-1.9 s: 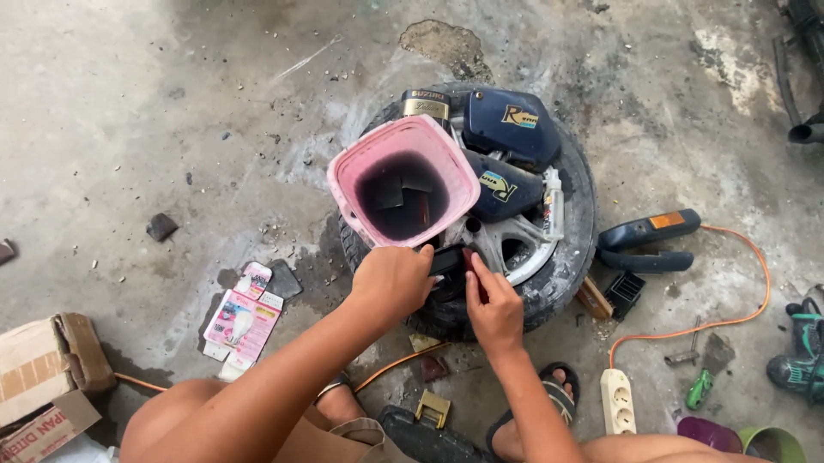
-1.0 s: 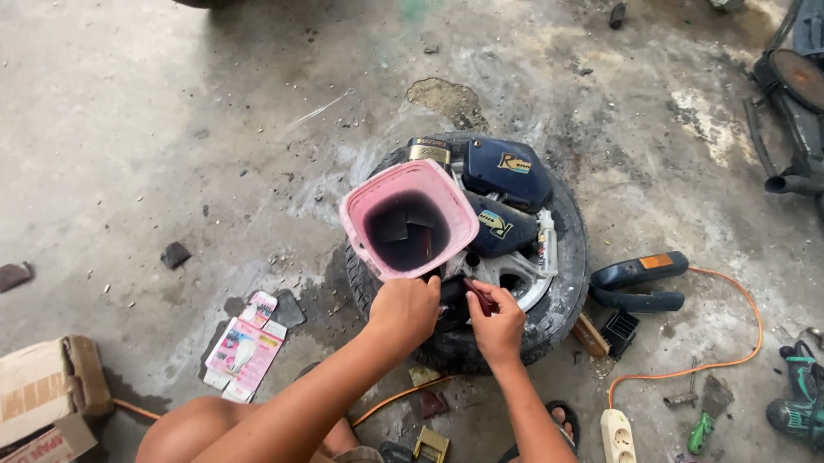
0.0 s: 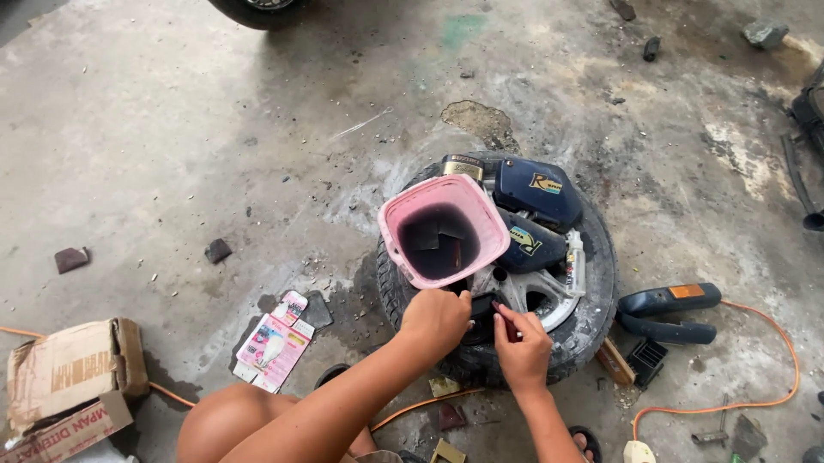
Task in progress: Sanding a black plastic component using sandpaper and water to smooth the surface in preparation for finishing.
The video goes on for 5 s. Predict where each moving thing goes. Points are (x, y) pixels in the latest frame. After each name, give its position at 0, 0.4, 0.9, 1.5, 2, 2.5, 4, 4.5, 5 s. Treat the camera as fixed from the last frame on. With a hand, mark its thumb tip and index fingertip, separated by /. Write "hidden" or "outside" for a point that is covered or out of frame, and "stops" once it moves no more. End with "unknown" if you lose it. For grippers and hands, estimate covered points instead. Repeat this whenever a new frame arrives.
left hand: (464, 320)/(451, 306) (458, 321)/(454, 300) (460, 321)/(448, 305) (454, 321)/(442, 305) (454, 323)/(441, 307) (453, 319)/(440, 306) (452, 307)/(449, 305) (454, 312)/(439, 299) (456, 320)/(450, 301)

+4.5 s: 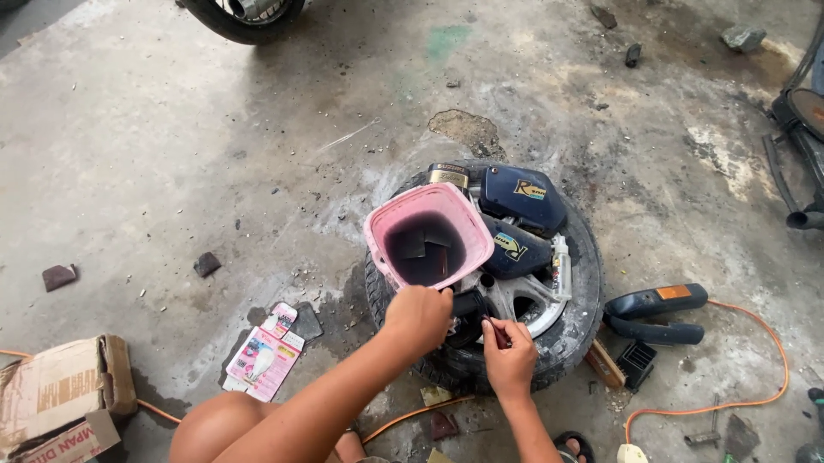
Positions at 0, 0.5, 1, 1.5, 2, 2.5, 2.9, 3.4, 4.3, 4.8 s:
black plastic component: (465, 315) (471, 324) (472, 329) (468, 322) (465, 315) (462, 318) (463, 328) (465, 335) (466, 338) (484, 338)
left hand: (447, 319)/(431, 307) (449, 327)/(443, 309) (449, 327)/(444, 322) (447, 327)/(436, 315) (446, 322)/(429, 307) (438, 330)/(432, 307) (439, 331)/(439, 307) (435, 335)/(443, 314) (435, 346)/(449, 320) (453, 326)/(457, 320)
right hand: (487, 326)/(490, 326) (489, 324)/(498, 319) (491, 325)/(492, 326) (491, 325)/(494, 331) (492, 332)/(495, 336) (508, 338)/(514, 330) (480, 342)/(483, 329) (488, 337)/(491, 322) (477, 333)/(478, 321) (507, 331)/(501, 324)

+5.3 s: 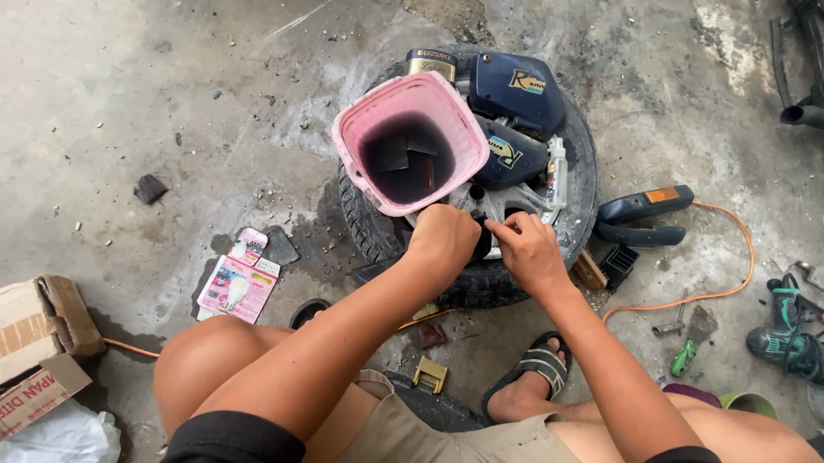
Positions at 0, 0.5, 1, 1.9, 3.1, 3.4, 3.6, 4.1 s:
black plastic component: (480, 240) (482, 243) (484, 257) hidden (490, 258) (492, 254) (489, 256) (488, 262)
folded dark red sandpaper: (489, 225) (493, 230) (502, 237) (498, 258) (501, 249) (502, 242) (501, 241) (504, 249)
left hand: (445, 232)/(446, 247) (447, 230)/(446, 251) (453, 232)/(459, 250) (462, 239)/(469, 244) (471, 229)/(474, 237) (476, 226)/(475, 234) (472, 226)/(472, 238) (467, 233)/(472, 242)
right hand: (499, 231)/(489, 226) (503, 231)/(493, 228) (505, 238)/(499, 238) (496, 267)/(496, 262) (504, 256)/(501, 257) (504, 252)/(502, 246) (508, 247)/(504, 249) (504, 253)/(507, 256)

